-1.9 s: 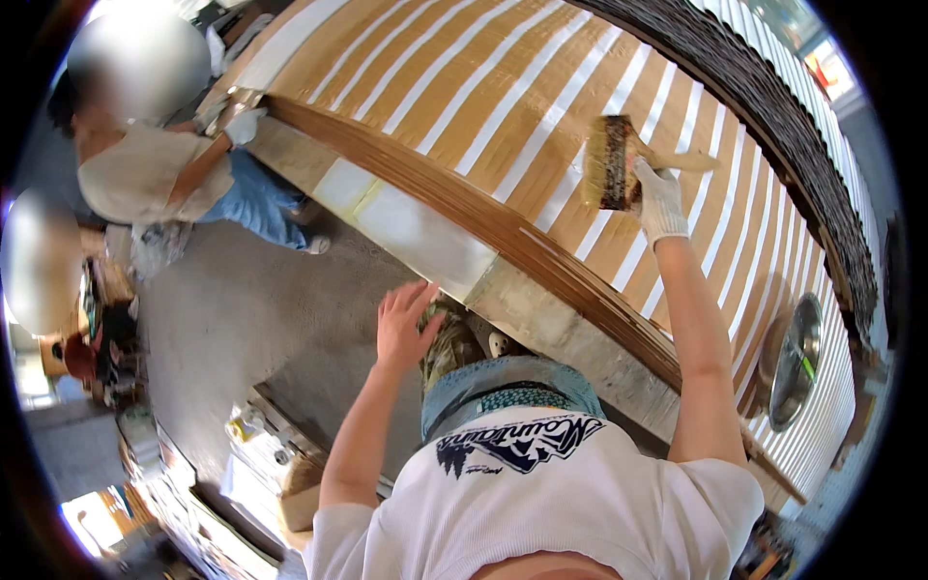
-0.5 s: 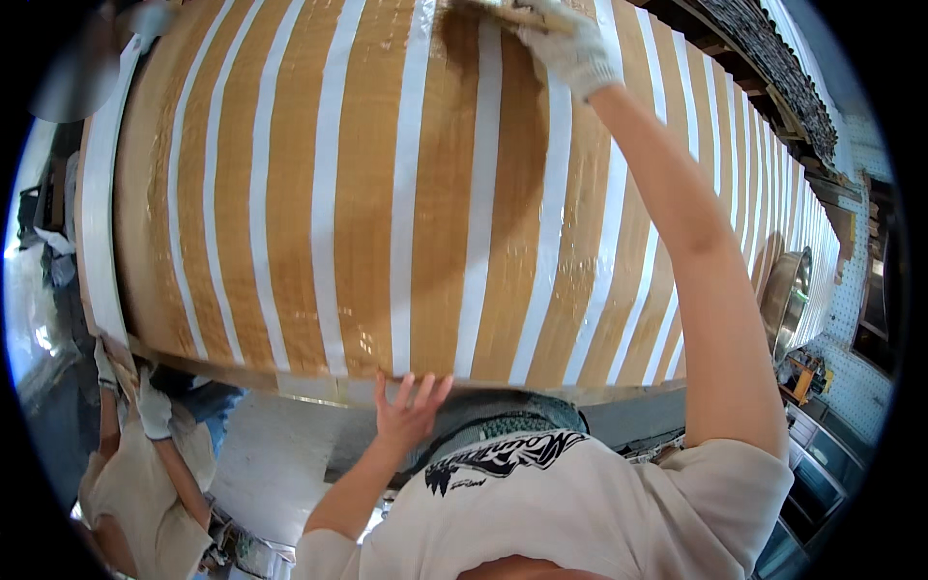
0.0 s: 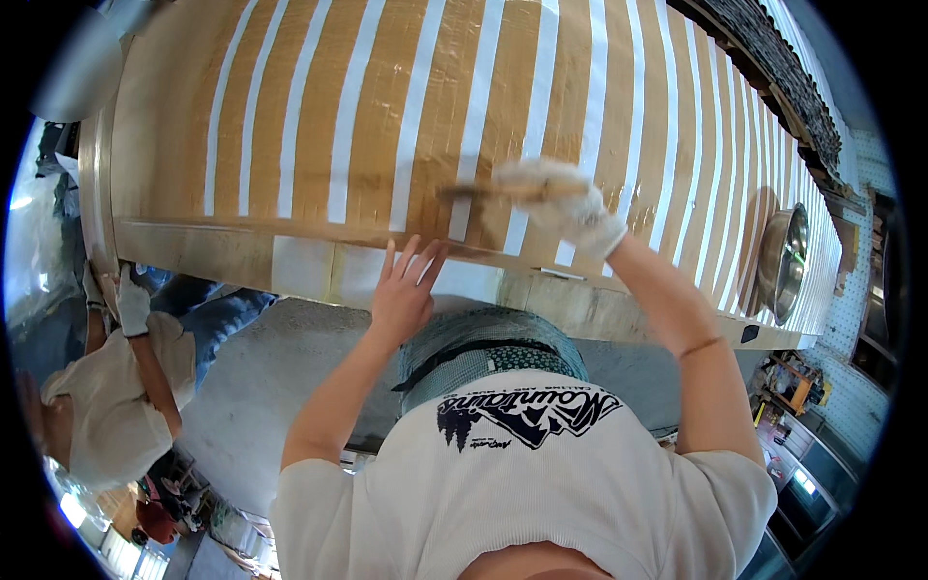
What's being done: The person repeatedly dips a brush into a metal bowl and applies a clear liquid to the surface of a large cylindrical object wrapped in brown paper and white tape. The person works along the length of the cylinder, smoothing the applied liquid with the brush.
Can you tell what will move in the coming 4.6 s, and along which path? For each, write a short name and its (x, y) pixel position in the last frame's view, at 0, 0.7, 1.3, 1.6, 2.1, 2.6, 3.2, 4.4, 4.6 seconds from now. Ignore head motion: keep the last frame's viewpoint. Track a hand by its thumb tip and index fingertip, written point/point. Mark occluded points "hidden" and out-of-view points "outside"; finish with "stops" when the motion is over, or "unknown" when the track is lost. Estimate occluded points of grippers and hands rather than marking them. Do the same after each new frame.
wide wooden-handled brush: (500, 190) (523, 215) (555, 104) outside (573, 91) (564, 243) (559, 268) outside outside
left hand: (420, 289)/(437, 250) (413, 234)/(371, 224) (442, 243)/(377, 231) (440, 260)/(360, 242) (437, 261)/(363, 243) (436, 244)/(383, 242) (443, 237)/(392, 238) (432, 268)/(358, 254) (443, 258)/(368, 245)
right hand: (514, 194)/(497, 176) (546, 216)/(538, 199) (574, 121)/(587, 108) (579, 3)/outside outside (579, 247)/(574, 227) (586, 272)/(578, 255) outside outside

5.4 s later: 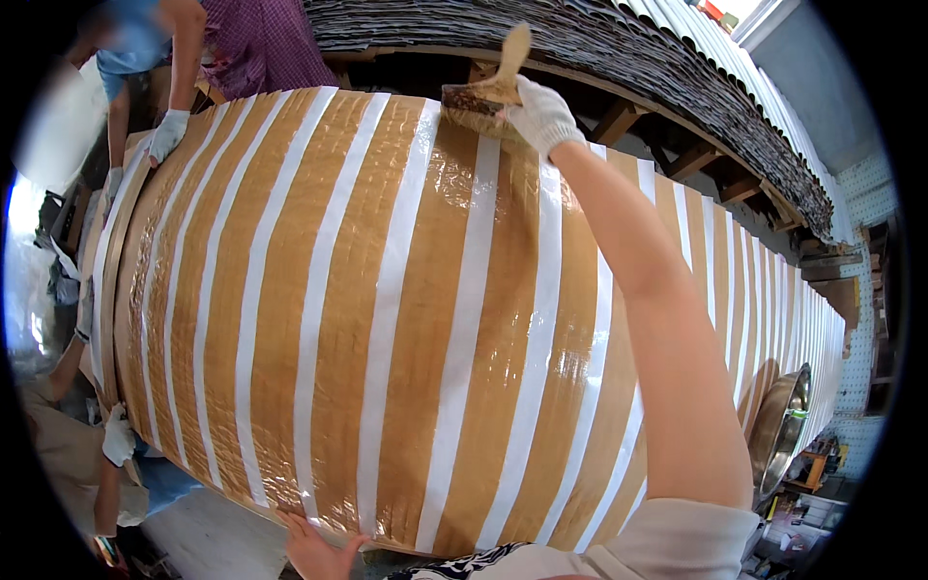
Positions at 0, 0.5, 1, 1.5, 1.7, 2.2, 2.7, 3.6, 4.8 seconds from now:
wide wooden-handled brush: (486, 97) (436, 60) (334, 64) (513, 131) (646, 192) (354, 122) (645, 255) (331, 147) (371, 264)
left hand: (365, 536)/(305, 513) (371, 534)/(303, 517) (383, 539)/(310, 516) (369, 533)/(296, 515) (365, 534)/(287, 511) (374, 534)/(298, 508) (367, 527)/(289, 504) (385, 536)/(304, 511) (380, 528)/(303, 506)
right hand: (501, 110)/(511, 87) (441, 68)/(462, 49) (320, 71)/(340, 70) (505, 123)/(521, 127) (648, 177)/(655, 175) (332, 125)/(363, 123) (651, 233)/(657, 231) (324, 134)/(348, 138) (360, 257)/(390, 236)

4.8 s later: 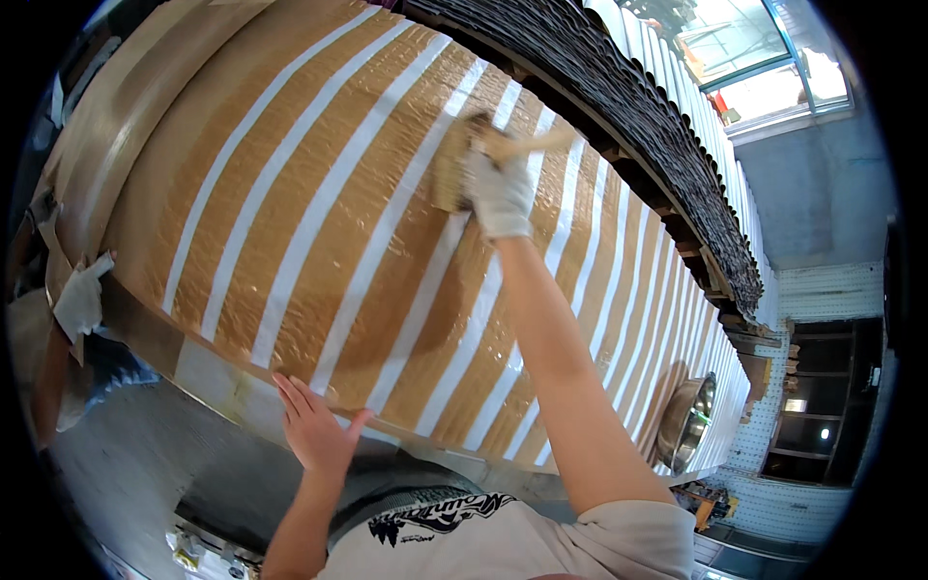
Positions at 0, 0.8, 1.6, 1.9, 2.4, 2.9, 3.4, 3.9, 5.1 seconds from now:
wide wooden-handled brush: (476, 157) (303, 152) (525, 309) (367, 286) (551, 391) (277, 291) (545, 428) (516, 387) (604, 207)
left hand: (368, 415)/(293, 379) (373, 406)/(299, 373) (328, 411)/(296, 364) (319, 408)/(298, 367) (275, 399)/(262, 363) (252, 368)/(245, 334) (239, 373)/(234, 334) (361, 426)/(368, 403) (344, 454)/(356, 417)
right hand: (481, 147)/(491, 146) (306, 150)/(339, 130) (520, 312)/(527, 302) (363, 303)/(393, 272) (544, 390)/(575, 371) (269, 316)/(300, 305) (541, 430)/(569, 415) (511, 397)/(526, 374) (597, 213)/(600, 220)

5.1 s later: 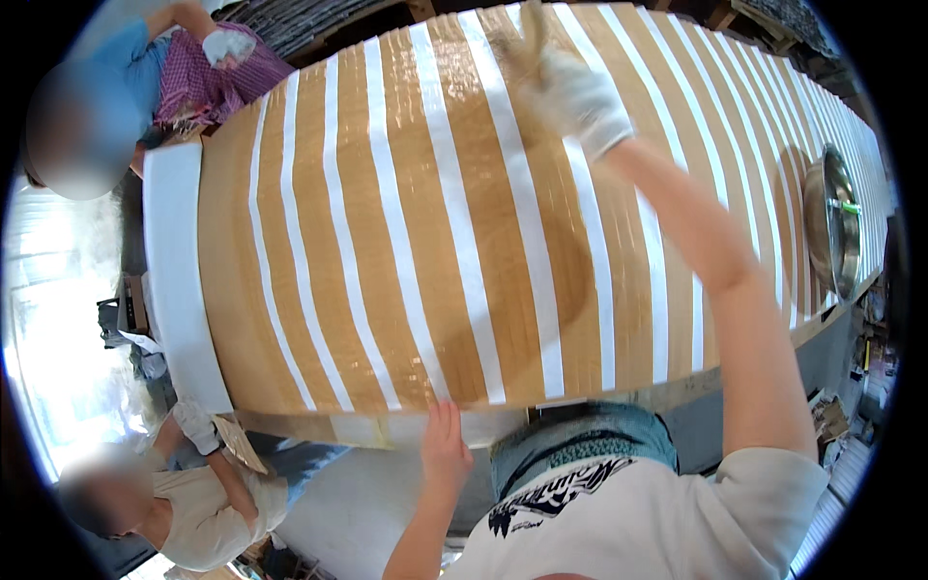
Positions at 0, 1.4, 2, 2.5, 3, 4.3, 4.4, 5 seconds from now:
wide wooden-handled brush: (522, 61) (723, 159) (792, 364) (764, 466) (786, 450) (845, 236) (847, 235) hidden
metal bowl with green-handled ladle: (832, 220) (832, 220) (832, 220) (832, 220) (832, 220) (824, 230) (831, 232) (870, 214)
left hand: (458, 439)/(451, 405) (441, 424)/(430, 387) (491, 403)/(470, 379) (610, 438)/(605, 423) (706, 432)/(698, 421) (793, 234)/(781, 216) (813, 238)/(798, 219) (848, 207)/(842, 195)
right hand: (516, 74)/(538, 74) (727, 161)/(725, 148) (803, 365)/(795, 354) (768, 473)/(766, 468) (792, 457)/(788, 448) (851, 231)/(845, 228) (853, 232)/(847, 225) unknown

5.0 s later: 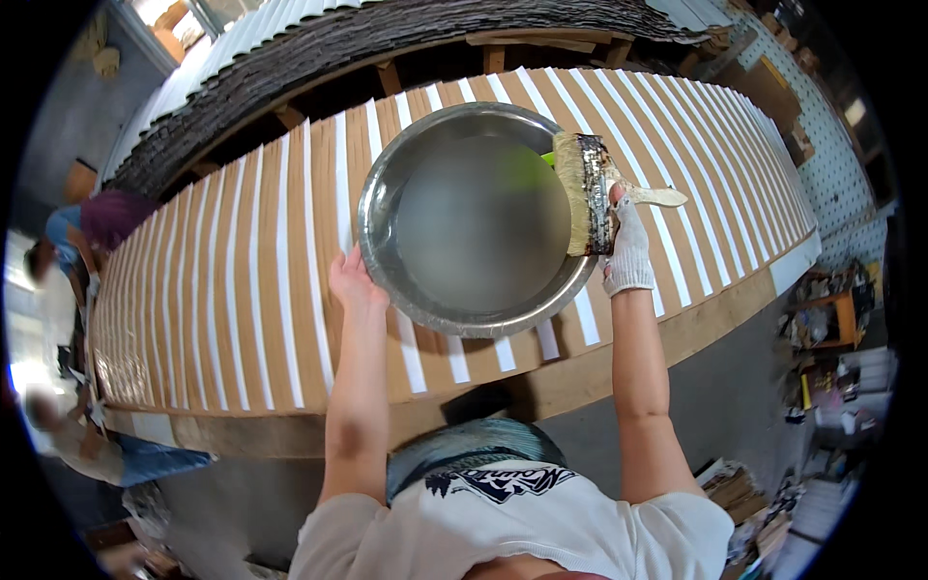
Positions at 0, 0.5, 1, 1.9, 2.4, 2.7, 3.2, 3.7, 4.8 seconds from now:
wide wooden-handled brush: (593, 193) (517, 214) (519, 221) (212, 279) (154, 345) (144, 348) (144, 310) (150, 226) (150, 400)
left hand: (338, 251)/(364, 234) (358, 346)/(349, 348) (323, 466)/(324, 484) (263, 551)/(277, 552) (197, 490)/(186, 480) (168, 437)/(157, 420) (171, 428)/(165, 409) (171, 436)/(170, 419) (157, 415)/(152, 402)
right hand: (621, 185)/(601, 181) (524, 209)/(531, 205) (519, 206)/(520, 196) (208, 264)/(214, 271) (147, 342)/(155, 336) (141, 349)/(148, 338) (146, 313)/(147, 300) (152, 231)/(153, 219) (152, 395)/(148, 391)

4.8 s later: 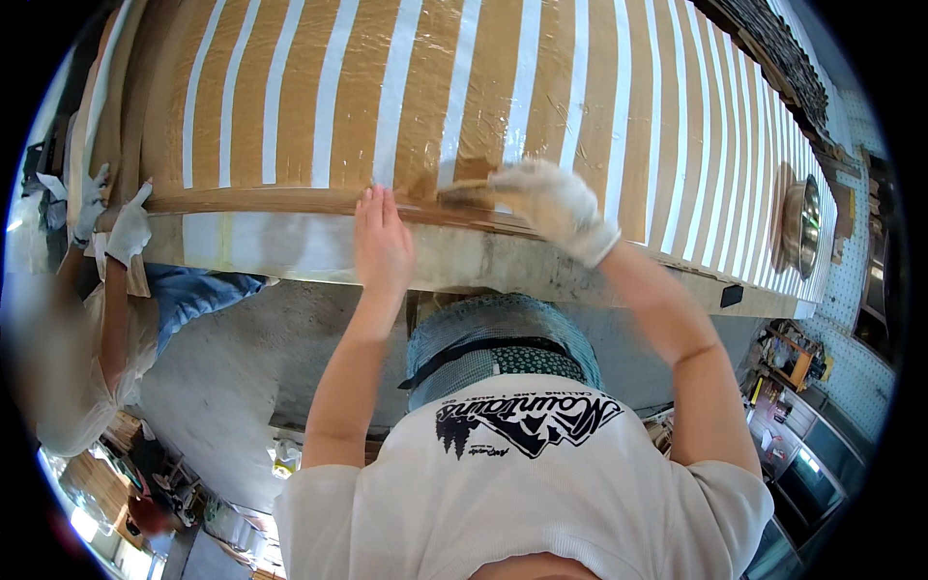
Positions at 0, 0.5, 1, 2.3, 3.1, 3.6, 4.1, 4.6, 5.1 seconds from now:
wide wooden-handled brush: (478, 191) (528, 204) (551, 132) (573, 196) (584, 184) (597, 35) outside (619, 111) (625, 159)
left hand: (395, 220)/(387, 190) (405, 203)/(379, 188) (462, 207)/(388, 200) (461, 209)/(376, 192) (468, 207)/(374, 183) (466, 218)/(374, 194) (457, 245)/(368, 220) (459, 219)/(369, 198) (462, 206)/(369, 185)
right hand: (517, 186)/(498, 172) (543, 193)/(530, 174) (574, 146)/(574, 128) (596, 189)/(586, 173) (606, 191)/(603, 171) (610, 49)/(624, 38) outside (635, 111)/(630, 95) (636, 182)/(632, 167)

